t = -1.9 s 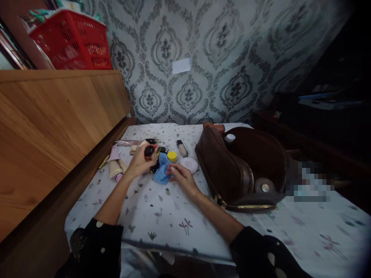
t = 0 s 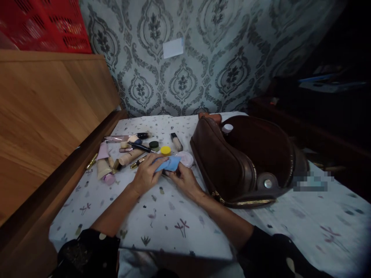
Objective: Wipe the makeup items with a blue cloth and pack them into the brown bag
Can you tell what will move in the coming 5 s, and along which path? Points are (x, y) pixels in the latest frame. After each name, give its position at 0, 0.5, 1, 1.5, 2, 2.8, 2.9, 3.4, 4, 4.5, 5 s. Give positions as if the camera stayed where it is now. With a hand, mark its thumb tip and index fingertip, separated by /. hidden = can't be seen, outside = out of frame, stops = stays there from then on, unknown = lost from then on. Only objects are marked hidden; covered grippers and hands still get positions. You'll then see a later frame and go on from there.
square gold perfume bottle with black label: (170, 171) (170, 168) (169, 168) (174, 163) (166, 171) (169, 164) (169, 163) (166, 171) (168, 164) (167, 159) (171, 155)
blue cloth: (169, 164) (155, 166) (159, 163) (157, 170) (149, 167) (151, 169) (151, 168) (158, 163) (157, 165) (149, 165) (157, 163)
left hand: (162, 167)/(170, 158) (153, 161)/(157, 155) (158, 168)/(163, 160) (160, 168)/(163, 156) (156, 161)/(157, 155) (160, 165)/(154, 166) (159, 163)/(152, 167) (160, 165)/(163, 161) (153, 170)/(158, 171) (149, 157)/(151, 156) (158, 168)/(162, 166)
right hand: (167, 171)/(169, 171) (167, 172)/(167, 161) (169, 166)/(170, 162) (176, 158)/(177, 156) (165, 171)/(168, 158) (178, 157)/(176, 160) (179, 156)/(177, 159) (169, 164)/(167, 158) (175, 158)/(172, 156) (174, 159)/(173, 156) (174, 159)/(175, 157)

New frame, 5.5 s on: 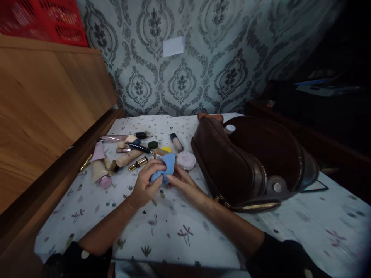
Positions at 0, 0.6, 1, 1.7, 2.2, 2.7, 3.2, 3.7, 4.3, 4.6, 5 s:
square gold perfume bottle with black label: (168, 167) (170, 167) (174, 163) (170, 177) (176, 167) (181, 161) (189, 153) (245, 113) (262, 134) (260, 134) hidden
blue cloth: (165, 168) (163, 169) (177, 185) (161, 176) (165, 174) (172, 179) (186, 190) (186, 190) hidden hidden hidden
left hand: (164, 174)/(168, 173) (155, 167)/(162, 162) (163, 176)/(168, 176) (154, 166)/(156, 162) (162, 173)/(161, 160) (164, 165)/(168, 155) (180, 146)/(185, 140) (223, 107)/(230, 101) (232, 127)/(236, 124) (233, 131)/(239, 126) (232, 125)/(230, 122)
right hand: (169, 173)/(164, 166) (175, 160)/(163, 164) (184, 154)/(166, 160) (168, 171)/(175, 173) (175, 167)/(181, 165) (178, 165)/(183, 162) (191, 160)/(189, 149) (252, 120)/(260, 111) (269, 136)/(265, 131) (269, 138)/(264, 132) (256, 145)/(250, 141)

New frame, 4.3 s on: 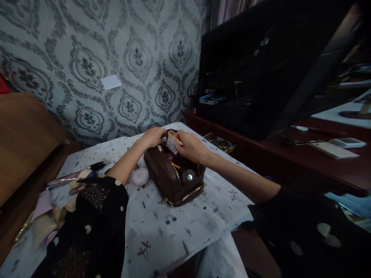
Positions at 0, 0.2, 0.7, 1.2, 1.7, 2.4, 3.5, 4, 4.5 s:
left hand: (162, 140)/(165, 137) (164, 142)/(168, 137) (163, 138)/(163, 136) (162, 137)/(162, 135) (164, 148)/(163, 146) (160, 143)/(161, 141) (160, 154)/(160, 151) (158, 153)/(161, 146) (161, 154)/(163, 148)
right hand: (176, 143)/(175, 140) (177, 145)/(175, 141) (176, 150)/(174, 147) (171, 155)/(173, 147) (174, 152)/(172, 145) (176, 157)/(174, 149) (177, 157)/(173, 147) (177, 156)/(174, 144) (177, 153)/(173, 145)

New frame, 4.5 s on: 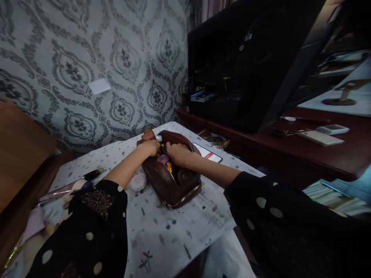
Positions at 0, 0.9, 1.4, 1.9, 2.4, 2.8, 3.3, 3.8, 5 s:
small jar with yellow lid: hidden hidden hidden (117, 184) (117, 184) (117, 184) (117, 184) (124, 196) (123, 197)
left hand: (156, 157)/(159, 151) (161, 160)/(163, 154) (158, 159)/(159, 167) (155, 162)/(161, 165) (143, 161)/(149, 156) (110, 188)/(113, 185) (120, 187)/(117, 178) (121, 196)/(122, 191) (126, 200)/(126, 191)
right hand: (172, 154)/(168, 147) (168, 154)/(170, 154) (182, 179)/(185, 186) (172, 172)/(171, 168) (172, 171)/(171, 169) (168, 155)/(168, 157) (134, 199)/(132, 182) (127, 201)/(124, 186) (122, 206)/(126, 192)

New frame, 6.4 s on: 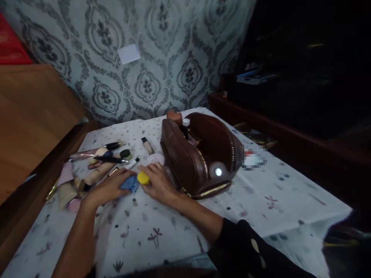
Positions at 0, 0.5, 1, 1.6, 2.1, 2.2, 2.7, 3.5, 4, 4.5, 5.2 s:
blue cloth: (130, 184) (133, 178) (135, 177) (132, 179) (132, 179) (129, 182) (126, 181) (126, 181) (132, 182) (127, 181) (126, 183)
small jar with yellow lid: (143, 178) (143, 178) (146, 169) (142, 172) (142, 174) (140, 176) (137, 176) (140, 175) (146, 174) (142, 172) (144, 169)
left hand: (129, 190)/(136, 177) (137, 167)/(141, 175) (139, 169)/(142, 157) (135, 165)/(137, 172) (138, 167)/(141, 170) (135, 165)/(135, 173) (134, 167)/(138, 168) (134, 169)/(141, 163) (143, 177)/(145, 162) (137, 170)/(144, 163) (137, 170)/(144, 165)
right hand: (143, 185)/(136, 171) (139, 183)/(141, 173) (140, 172)/(148, 165) (137, 177)/(142, 168) (142, 180)/(138, 170) (140, 182)/(136, 171) (138, 181)/(136, 170) (139, 181)/(138, 170) (141, 170)/(147, 168) (137, 174)/(144, 169) (137, 175)/(141, 169)

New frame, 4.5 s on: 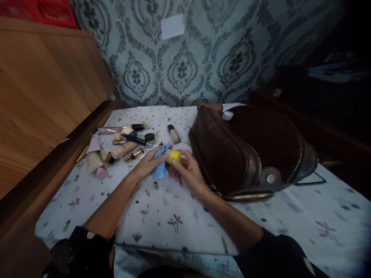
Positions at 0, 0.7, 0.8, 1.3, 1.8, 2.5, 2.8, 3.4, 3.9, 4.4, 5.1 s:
blue cloth: (161, 163) (162, 164) (162, 165) (170, 164) (163, 165) (160, 158) (154, 164) (154, 168) (148, 162) (152, 164) (152, 164)
small jar with yellow lid: (174, 158) (176, 155) (177, 154) (178, 166) (173, 162) (174, 156) (174, 158) (185, 154) (183, 155) (213, 157) (270, 137)
left hand: (170, 155)/(173, 149) (170, 155)/(173, 151) (171, 154)/(174, 155) (176, 163)/(176, 155) (169, 156)/(173, 148) (174, 169)/(167, 150) (167, 163)/(161, 155) (165, 154)/(164, 148) (177, 164)/(176, 157) (210, 172)/(209, 144) (251, 188)/(271, 187)
right hand: (170, 159)/(174, 155) (169, 159)/(171, 154) (170, 159)/(173, 151) (169, 168)/(174, 165) (165, 167)/(167, 162) (170, 161)/(170, 153) (168, 162)/(172, 153) (178, 157)/(186, 150) (176, 160)/(184, 151) (209, 170)/(215, 147) (260, 142)/(272, 132)

